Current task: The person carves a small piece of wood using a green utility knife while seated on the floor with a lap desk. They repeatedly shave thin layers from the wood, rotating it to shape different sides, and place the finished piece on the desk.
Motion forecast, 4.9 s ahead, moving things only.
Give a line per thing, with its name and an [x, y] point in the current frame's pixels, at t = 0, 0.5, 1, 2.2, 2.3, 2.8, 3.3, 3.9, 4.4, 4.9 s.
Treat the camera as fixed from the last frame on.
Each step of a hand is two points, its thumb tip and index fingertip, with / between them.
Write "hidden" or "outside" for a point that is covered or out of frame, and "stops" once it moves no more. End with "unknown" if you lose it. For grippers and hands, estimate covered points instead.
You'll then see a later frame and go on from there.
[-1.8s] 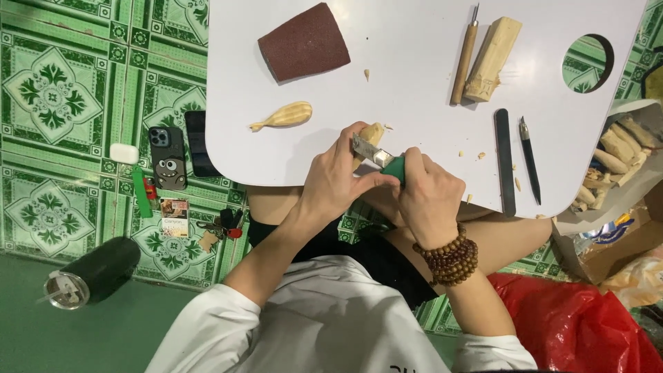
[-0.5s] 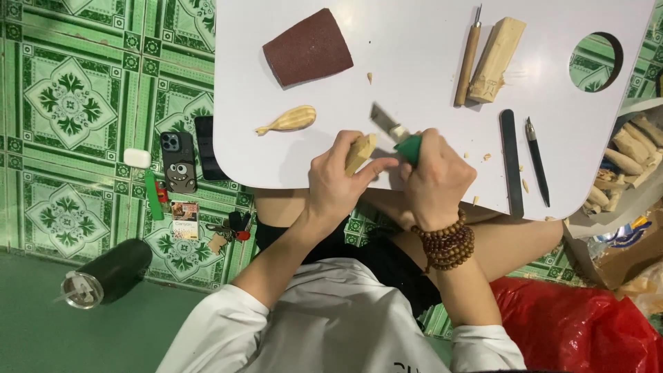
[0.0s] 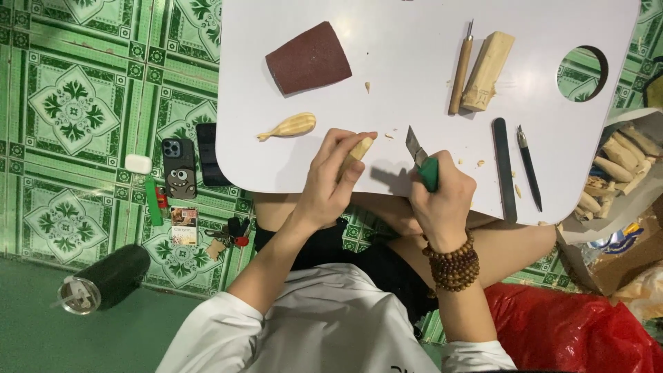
small wood piece: [357, 152] [356, 155] [368, 168] [367, 158] [369, 158] [371, 151] [368, 150] [368, 155] [365, 148] [363, 148]
green utility knife: [424, 163] [431, 177] [392, 182] [391, 163] [389, 166] [386, 168] [385, 166] [388, 156] [383, 159] [381, 161]
left hand: [361, 159]/[371, 134] [355, 157]/[370, 139] [384, 195]/[375, 158] [396, 168]/[375, 151] [394, 169]/[374, 150] [406, 186]/[373, 138] [400, 183]/[370, 138] [401, 176]/[372, 146] [400, 179]/[368, 146] [397, 181]/[365, 136]
right hand: [422, 171]/[429, 177] [434, 185]/[437, 190] [406, 184]/[413, 189] [405, 162]/[411, 171] [398, 167]/[408, 170] [399, 167]/[407, 173] [388, 174]/[405, 169] [405, 157]/[411, 159] [401, 160]/[406, 160] [394, 169]/[403, 163]

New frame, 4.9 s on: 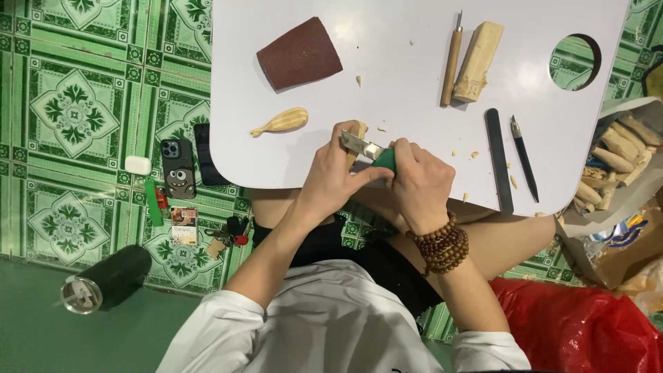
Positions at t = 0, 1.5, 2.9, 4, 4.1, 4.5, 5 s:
small wood piece: [355, 140] [358, 143] [338, 143] [201, 135] [163, 130] [156, 138] [185, 173]
green utility knife: [376, 153] [380, 153] [588, 161] [583, 175] [577, 178] [554, 198] [562, 250]
white lap desk: [412, 90] [412, 90] [412, 90] [390, 76] [376, 86] [356, 110] [393, 172]
left hand: [391, 171]/[357, 128] [393, 170]/[359, 131] [344, 138]/[368, 133] [215, 127]/[204, 112] [175, 119]/[162, 112] [171, 129]/[168, 129] [202, 167]/[198, 170]
right hand: [389, 161]/[398, 155] [390, 158]/[401, 154] [577, 174]/[578, 175] [573, 183]/[565, 178] [567, 189]/[559, 192] [542, 194]/[537, 218] [546, 246]/[547, 276]

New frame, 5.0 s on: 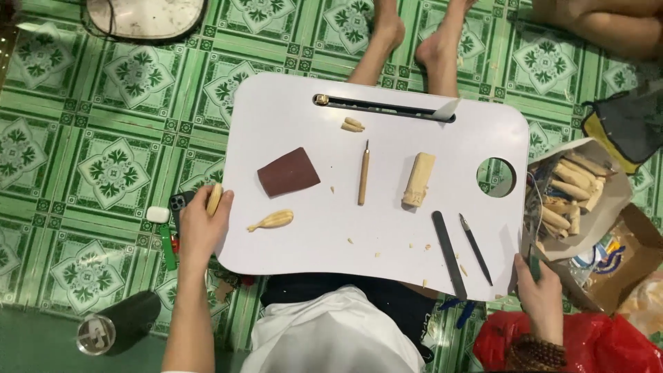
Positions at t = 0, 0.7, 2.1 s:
small wood piece: [214, 199] [225, 203] [314, 304]
green utility knife: [534, 259] [532, 290] [471, 251]
white lap desk: [376, 185] [399, 217] [364, 202]
left hand: [229, 193]/[223, 198] [241, 194]/[229, 196] [320, 314]/[315, 310]
right hand: [520, 257]/[526, 285] [520, 288]/[523, 310] [465, 261]/[473, 243]

